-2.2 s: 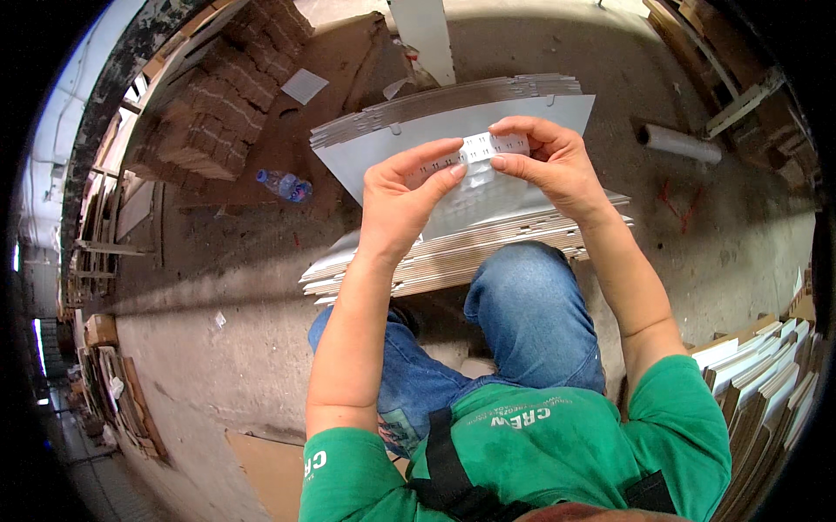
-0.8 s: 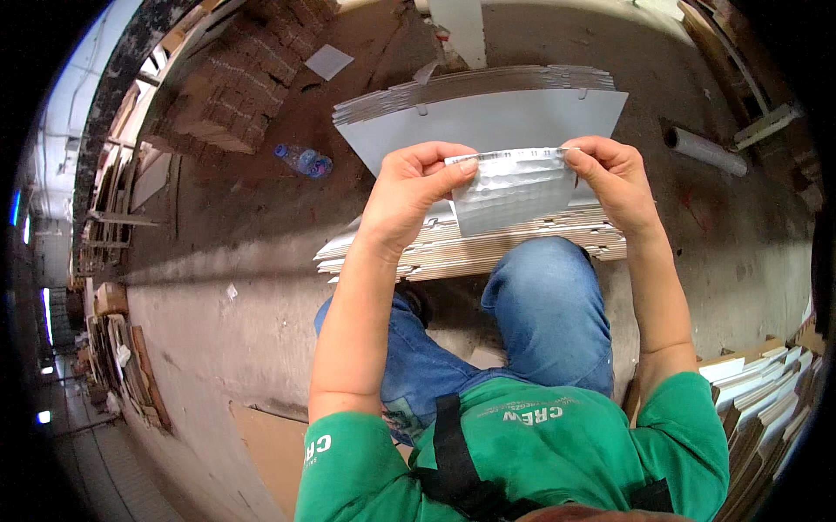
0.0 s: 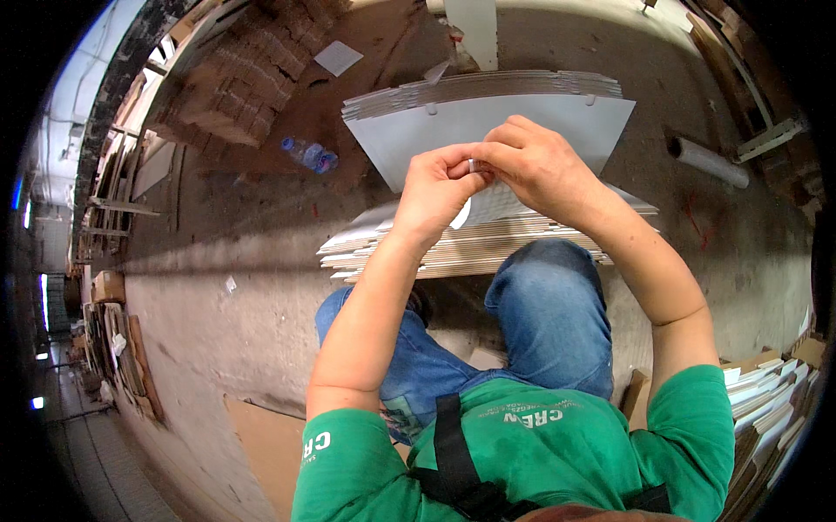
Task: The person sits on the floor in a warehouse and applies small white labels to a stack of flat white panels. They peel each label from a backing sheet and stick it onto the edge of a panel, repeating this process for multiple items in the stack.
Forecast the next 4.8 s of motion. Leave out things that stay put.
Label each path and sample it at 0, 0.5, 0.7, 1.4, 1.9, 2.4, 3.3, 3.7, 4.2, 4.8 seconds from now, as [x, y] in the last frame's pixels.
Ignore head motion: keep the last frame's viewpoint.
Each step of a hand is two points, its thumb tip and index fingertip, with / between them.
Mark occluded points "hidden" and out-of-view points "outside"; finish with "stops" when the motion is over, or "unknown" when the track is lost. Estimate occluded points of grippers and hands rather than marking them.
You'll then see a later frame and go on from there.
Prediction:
white label backing sheet: [486, 202] [476, 201] [478, 201] [311, 163] [389, 177] [360, 173] [368, 174] [368, 179] [356, 183] [345, 166]
flat white cardboard panel: [477, 128] [477, 128] [477, 128] [477, 128] [490, 134] [504, 203] hidden hidden hidden hidden
flat white cardboard panel: hidden hidden hidden hidden hidden [483, 136] [492, 201] [492, 201] hidden hidden
flat white cardboard panel: hidden hidden hidden hidden hidden hidden [482, 138] [483, 134] [494, 198] hidden
flat white cardboard panel: hidden hidden hidden hidden hidden hidden hidden hidden [478, 134] [489, 162]
left hand: [492, 176]/[494, 155] [473, 176]/[482, 161] [461, 180]/[462, 160] [305, 158]/[300, 157] [368, 129]/[367, 142] [353, 124]/[354, 144] [360, 130]/[347, 142] [359, 129]/[358, 148] [353, 122]/[345, 144] [356, 150]/[330, 147]
right hand: [498, 171]/[479, 155] [485, 182]/[483, 174] [506, 166]/[499, 157] [562, 114]/[565, 114] [590, 112]/[592, 109] [571, 114]/[578, 108] [557, 113]/[562, 105] [577, 106]/[592, 108] [548, 104]/[551, 96] [600, 121]/[608, 134]

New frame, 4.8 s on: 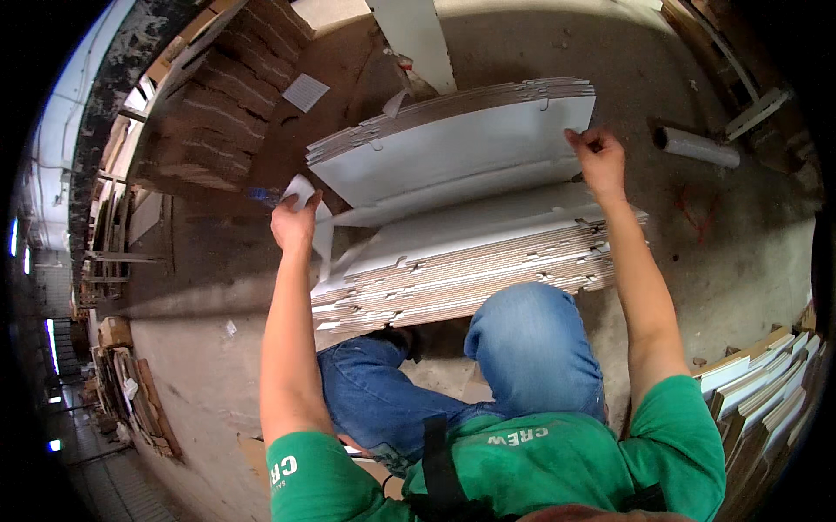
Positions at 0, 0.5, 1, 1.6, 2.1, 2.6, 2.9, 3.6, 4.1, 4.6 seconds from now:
white label backing sheet: [315, 215] [443, 256] [439, 243] [405, 208] [275, 240] [333, 217] [327, 212] [317, 214] [313, 225] [322, 219]
flat white cardboard panel: [457, 193] [460, 225] [460, 225] [460, 225] [460, 225] [460, 225] hidden hidden hidden hidden
flat white cardboard panel: [451, 146] [451, 146] [451, 146] [451, 146] [451, 146] [435, 162] [458, 222] [458, 222] hidden hidden
flat white cardboard panel: hidden hidden hidden hidden hidden hidden [438, 160] [438, 181] [452, 226] [452, 226]
flat white cardboard panel: hidden hidden hidden hidden hidden hidden hidden [423, 147] [423, 147] [433, 165]
left hand: [323, 198]/[298, 197] [429, 219]/[423, 190] [427, 210]/[427, 196] [381, 199]/[376, 181] [294, 189]/[288, 194] [321, 171]/[318, 181] [310, 176]/[307, 182] [313, 198]/[299, 193] [310, 191]/[299, 198] [313, 185]/[300, 194]
right hand: [570, 132]/[581, 144] [491, 187]/[485, 175] [456, 205]/[444, 194] [475, 150]/[462, 151] [503, 132]/[508, 127] [522, 112]/[529, 110] [510, 119]/[514, 107] [532, 102]/[533, 103] [499, 123]/[498, 110] [520, 110]/[532, 100]

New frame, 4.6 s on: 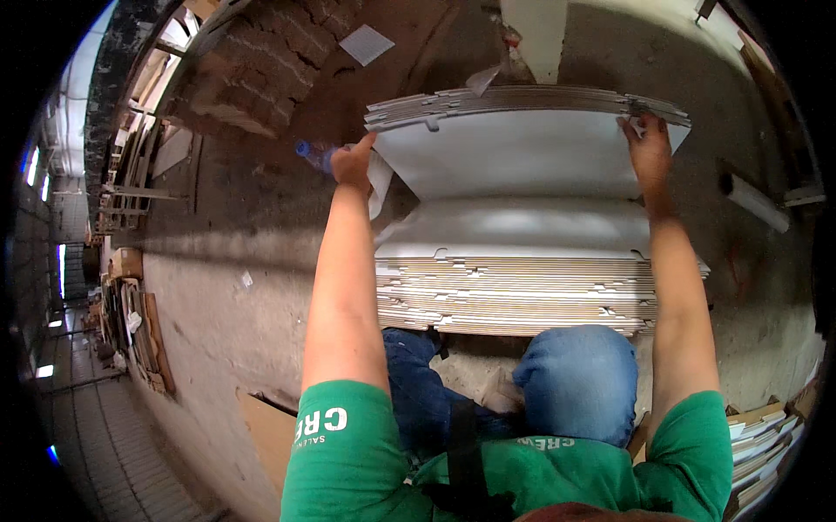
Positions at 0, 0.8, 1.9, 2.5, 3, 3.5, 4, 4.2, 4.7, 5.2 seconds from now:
white label backing sheet: [379, 180] [524, 263] [494, 245] [514, 241] [520, 244] [514, 238] [530, 234] [541, 258] [557, 274] [521, 307]
flat white cardboard panel: [522, 157] [581, 226] [581, 226] [581, 226] [581, 226] [581, 226] hidden hidden hidden hidden
flat white cardboard panel: hidden [553, 151] [553, 151] [553, 151] [553, 151] [552, 152] [587, 233] [604, 279] hidden hidden
left hand: [377, 141]/[359, 147] [498, 235]/[499, 190] [469, 228]/[463, 206] [496, 232]/[494, 211] [495, 241]/[492, 220] [494, 227]/[489, 205] [507, 231]/[497, 193] [520, 242]/[515, 204] [553, 256]/[552, 228] [535, 250]/[532, 249]
right hand: [623, 125]/[637, 119] [602, 231]/[603, 217] [592, 128]/[593, 124] [603, 131]/[606, 130] [635, 119]/[640, 131] [656, 124]/[658, 139] [658, 217]/[663, 213] [607, 243]/[611, 219] [572, 260]/[569, 247] [567, 252]/[559, 238]

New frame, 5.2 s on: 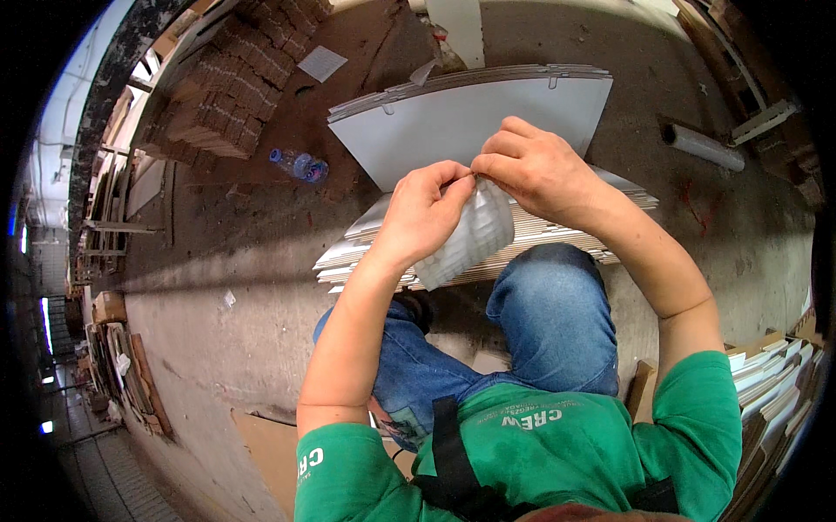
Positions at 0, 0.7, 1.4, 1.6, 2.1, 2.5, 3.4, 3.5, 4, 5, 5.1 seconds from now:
white label backing sheet: [470, 232] [428, 228] [369, 227] [362, 228] [352, 202] [336, 208] [436, 137] [433, 128] [511, 133] [488, 156] [486, 156]
flat white cardboard panel: [464, 128] [464, 128] [461, 125] [464, 130] [489, 188] [489, 188] hidden hidden hidden hidden hidden
flat white cardboard panel: hidden hidden hidden [455, 82] [455, 82] [465, 114] hidden hidden hidden hidden hidden
left hand: [470, 181]/[470, 186] [420, 175]/[421, 181] [351, 158]/[337, 126] [345, 160]/[339, 136] [341, 152]/[336, 122] [331, 164]/[336, 150] [368, 93]/[400, 99] [361, 98]/[391, 104] [485, 146]/[483, 122] [486, 184]/[475, 155] [486, 186]/[476, 155]
right hand: [496, 177]/[484, 164] [499, 141]/[501, 140] [533, 95]/[543, 97] [540, 85]/[545, 92] [517, 98]/[517, 86] [558, 89]/[570, 98] [470, 241]/[467, 234] [465, 188]/[453, 186] [540, 96]/[523, 102] [511, 183]/[503, 156] [510, 183]/[504, 155]

